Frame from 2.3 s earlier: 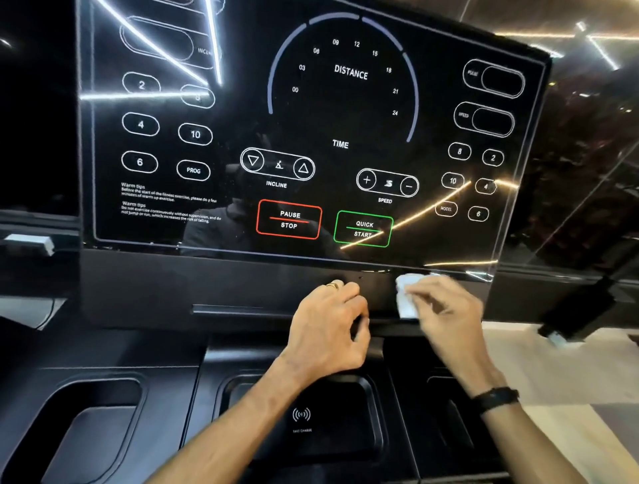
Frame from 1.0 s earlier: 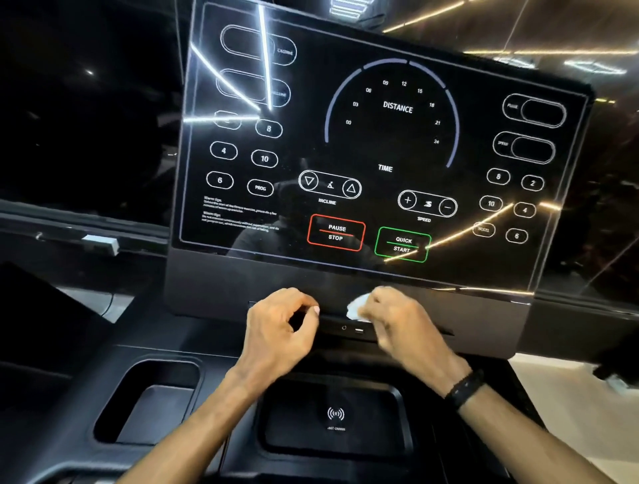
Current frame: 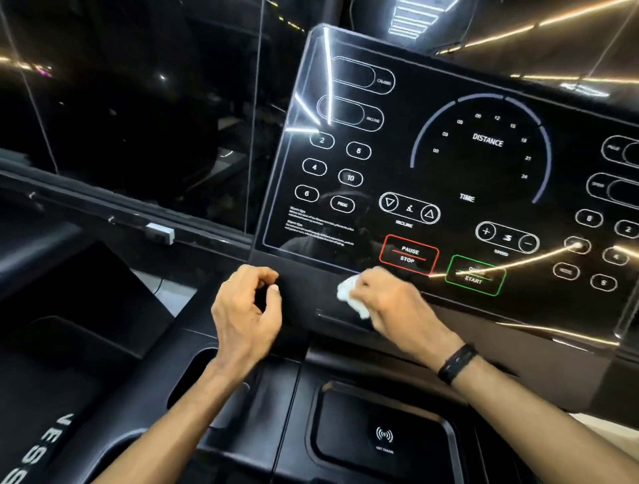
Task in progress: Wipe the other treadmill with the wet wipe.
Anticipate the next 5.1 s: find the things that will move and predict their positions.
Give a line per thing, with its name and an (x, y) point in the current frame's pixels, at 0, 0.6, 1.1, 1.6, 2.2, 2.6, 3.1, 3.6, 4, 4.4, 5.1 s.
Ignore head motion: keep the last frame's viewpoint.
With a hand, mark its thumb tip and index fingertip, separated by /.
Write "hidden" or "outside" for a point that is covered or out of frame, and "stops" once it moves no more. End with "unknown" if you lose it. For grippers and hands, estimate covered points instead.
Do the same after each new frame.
white wet wipe: (351, 295) (289, 271) (258, 249) (414, 288) (270, 212) (264, 239) (298, 230) (380, 187) (369, 240) (380, 255) (398, 246)
left hand: (272, 286)/(275, 279) (230, 261)/(239, 248) (232, 229)/(253, 227) (249, 201)/(271, 198) (242, 205)/(267, 205) (238, 208)/(260, 203) (255, 199)/(261, 180) (284, 220)/(278, 188) (301, 238)/(296, 203) (312, 240)/(305, 205) (348, 249)/(345, 217)
right hand: (360, 296)/(348, 302) (302, 280)/(282, 279) (270, 261)/(253, 260) (426, 304)/(413, 285) (288, 215)/(273, 208) (275, 240)/(262, 250) (331, 214)/(310, 218) (397, 191)/(376, 188) (390, 241)/(371, 236) (403, 260)/(380, 259) (399, 268)/(380, 254)

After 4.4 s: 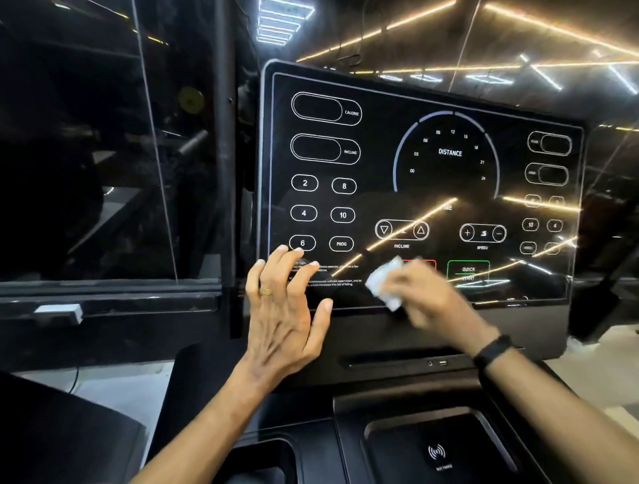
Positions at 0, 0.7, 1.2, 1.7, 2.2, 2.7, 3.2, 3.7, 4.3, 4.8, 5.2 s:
white wet wipe: (384, 281) (403, 269) (401, 309) (429, 294) (474, 226) (473, 215) (479, 238) (486, 286) (520, 283) (560, 248) (549, 281)
left hand: (326, 293)/(310, 259) (364, 290)/(352, 259) (364, 289)/(351, 259) (413, 288)/(386, 261) (449, 286)/(422, 260) (450, 299)/(434, 322) (451, 309)/(438, 331) (451, 308)/(437, 329) (464, 310)/(449, 328) (485, 316)/(468, 333) (484, 316)/(466, 333)
right hand: (409, 280)/(386, 286) (409, 290)/(392, 284) (423, 310)/(400, 317) (448, 272)/(433, 279) (487, 223)/(473, 221) (482, 222)/(465, 220) (495, 238)/(475, 230) (501, 286)/(482, 284) (543, 266)/(523, 269) (575, 246)/(561, 246) (567, 283)/(550, 283)

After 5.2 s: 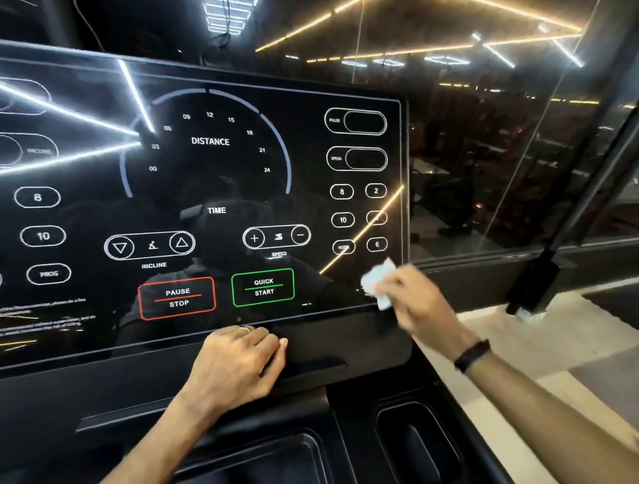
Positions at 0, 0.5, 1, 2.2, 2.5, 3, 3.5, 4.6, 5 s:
white wet wipe: (378, 281) (378, 306) (387, 260) (401, 215) (391, 225) (388, 190) (370, 185) (311, 153) (301, 142)
right hand: (396, 282)/(378, 284) (381, 298)/(373, 293) (395, 267)/(386, 257) (405, 228)/(392, 225) (400, 251)/(387, 247) (400, 200)/(386, 200) (376, 210)/(359, 214) (320, 167)/(301, 164) (313, 159)/(290, 150)

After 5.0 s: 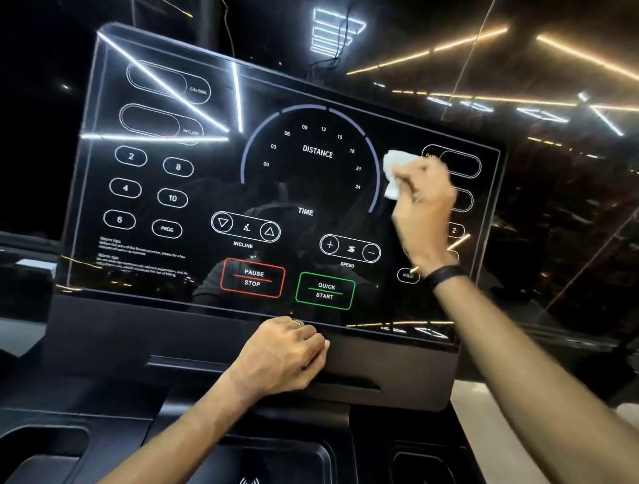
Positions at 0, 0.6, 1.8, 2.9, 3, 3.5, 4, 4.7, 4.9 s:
white wet wipe: (397, 171) (270, 266) (197, 248) (170, 106) (88, 199) (65, 215) (119, 52) (108, 51) (109, 130)
left hand: (325, 339)/(307, 352) (160, 270)/(152, 261) (52, 249)/(78, 260) (47, 253)/(78, 264) (44, 253)/(78, 264) (20, 241)/(83, 253) outside/(96, 155) (31, 130)/(107, 160) (28, 126)/(104, 150)
right hand: (403, 188)/(386, 175) (295, 276)/(264, 274) (220, 246)/(188, 245) (174, 138)/(146, 126) (116, 213)/(83, 208) (108, 194)/(86, 201) (151, 69)/(117, 62) (156, 67)/(130, 63) (148, 144)/(128, 148)

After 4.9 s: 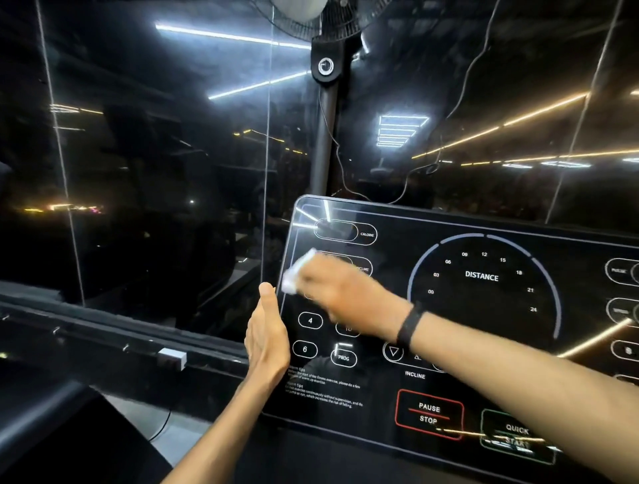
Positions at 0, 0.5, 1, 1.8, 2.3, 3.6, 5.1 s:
white wet wipe: (297, 271) (362, 250) (434, 215) (499, 227) (438, 325) (569, 280) outside
left hand: (261, 284)/(282, 282) (298, 282)/(274, 249) (357, 313)/(323, 264) (432, 218)/(407, 201) (446, 216)/(414, 215) (568, 216)/(520, 232) (600, 248)/(516, 241)
right hand: (324, 280)/(307, 284) (388, 253)/(360, 260) (448, 243)/(418, 230) (497, 265)/(464, 249) (467, 335)/(440, 333) (611, 281)/(584, 264) outside/(630, 413)

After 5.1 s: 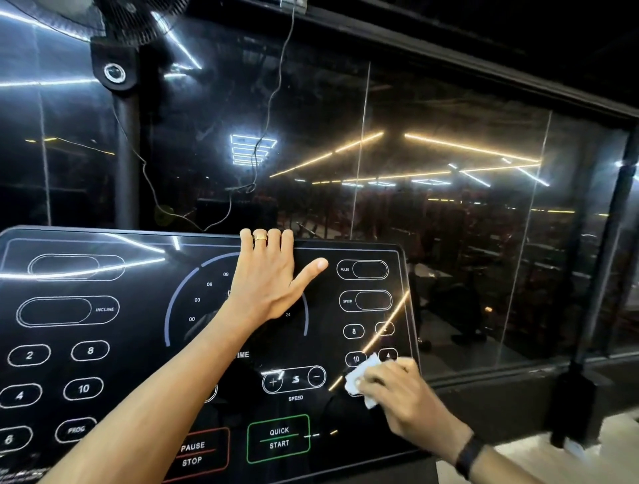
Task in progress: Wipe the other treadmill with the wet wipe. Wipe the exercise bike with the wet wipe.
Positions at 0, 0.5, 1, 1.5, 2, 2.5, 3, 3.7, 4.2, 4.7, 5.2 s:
white wet wipe: (363, 378) (400, 286) (390, 246) (286, 332) (212, 428) (404, 418) outside outside hidden hidden hidden
left hand: (321, 254)/(278, 255) (321, 258)/(274, 256) (305, 268)/(276, 231) (188, 352)/(172, 324) (174, 408)/(164, 383) (219, 481)/(219, 461) outside outside unknown
right hand: (383, 381)/(358, 381) (407, 307)/(400, 304) (394, 256)/(384, 249) (324, 322)/(297, 319) (238, 435)/(213, 432) (408, 435)/(404, 420) outside outside unknown

